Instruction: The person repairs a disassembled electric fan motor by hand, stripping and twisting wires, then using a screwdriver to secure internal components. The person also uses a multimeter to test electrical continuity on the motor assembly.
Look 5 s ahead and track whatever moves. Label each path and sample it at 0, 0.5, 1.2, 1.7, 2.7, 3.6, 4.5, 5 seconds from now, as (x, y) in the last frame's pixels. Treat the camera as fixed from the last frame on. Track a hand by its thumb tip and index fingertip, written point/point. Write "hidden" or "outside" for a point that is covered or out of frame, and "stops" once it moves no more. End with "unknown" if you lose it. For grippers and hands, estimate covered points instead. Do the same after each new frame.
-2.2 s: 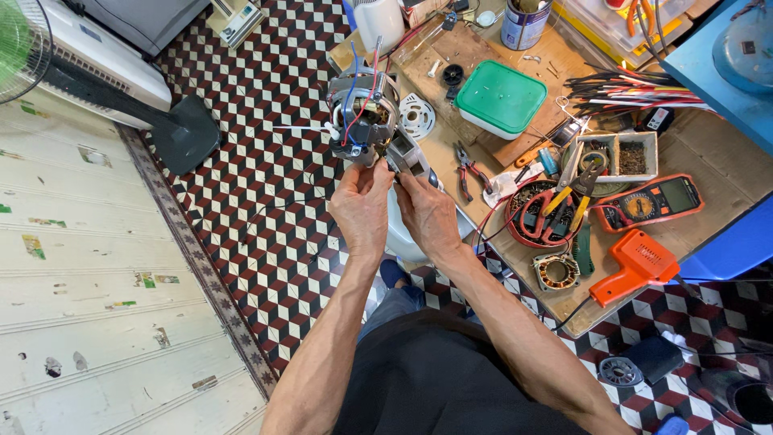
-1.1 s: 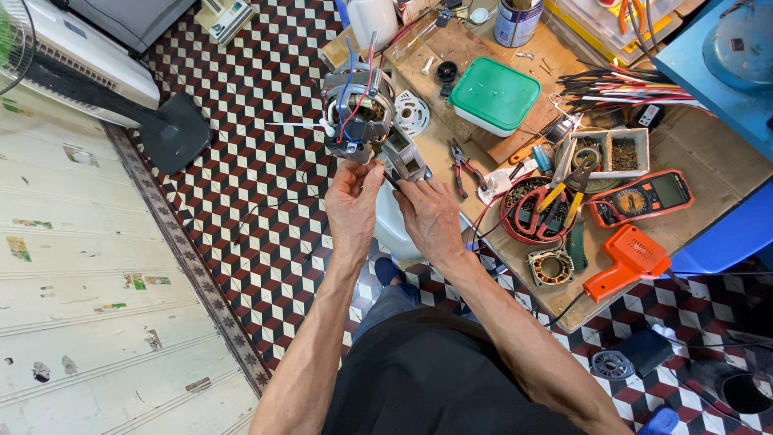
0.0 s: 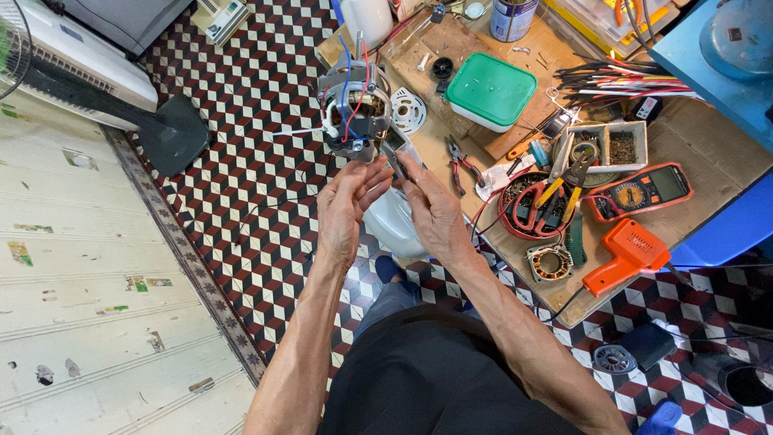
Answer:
purple-handled screwdriver: (396, 168) (412, 218) (394, 216) (398, 212) (395, 163) (392, 173) (387, 167) (390, 183)
left hand: (358, 167)/(374, 155) (352, 166)/(366, 155) (359, 163)/(359, 155) (359, 163)/(366, 151) (366, 169)/(368, 160) (369, 166)/(371, 165) (369, 167)/(369, 163) (375, 171)/(377, 168)
right hand: (404, 188)/(399, 154) (403, 169)/(404, 132) (396, 162)/(399, 130) (391, 166)/(394, 132) (389, 186)/(385, 156) (391, 181)/(394, 171) (391, 173)/(381, 171) (388, 171)/(375, 161)

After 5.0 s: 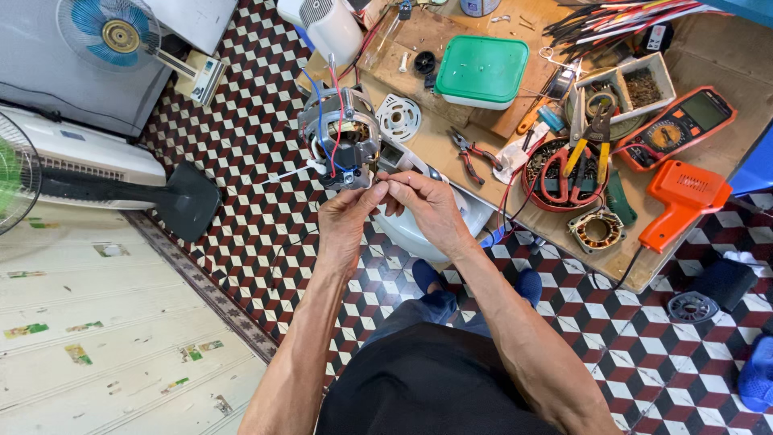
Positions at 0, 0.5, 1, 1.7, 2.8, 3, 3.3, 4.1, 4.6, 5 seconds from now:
purple-handled screwdriver: (399, 194) (406, 204) (411, 200) (416, 207) stops
left hand: (380, 190)/(382, 185) (377, 189)/(376, 177) (356, 197)/(364, 184) (359, 190)/(364, 184) (358, 189)/(365, 182) (359, 189)/(365, 185) (359, 192)/(363, 186) (360, 194)/(357, 183) stops
right hand: (393, 186)/(378, 179) (449, 207)/(429, 208) (444, 207)/(434, 206) (459, 213)/(439, 214) (448, 209)/(432, 213) (442, 207)/(431, 207) (448, 211)/(436, 210) (448, 211)/(432, 210) (448, 215)/(432, 208) (452, 217)/(438, 216)

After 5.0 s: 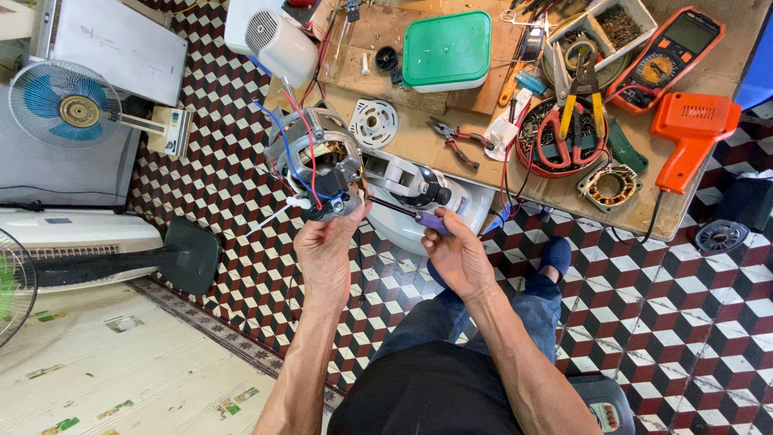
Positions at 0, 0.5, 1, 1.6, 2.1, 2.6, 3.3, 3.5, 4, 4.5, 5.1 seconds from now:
right hand: (456, 213)/(441, 215) (451, 216)/(440, 215) (450, 205)/(434, 223) (452, 209)/(431, 234) (439, 216)/(418, 243) (451, 209)/(427, 224) (459, 210)/(428, 231) (458, 216)/(432, 218) (446, 215)/(426, 234) (459, 215)/(435, 224) (459, 211)/(432, 229)

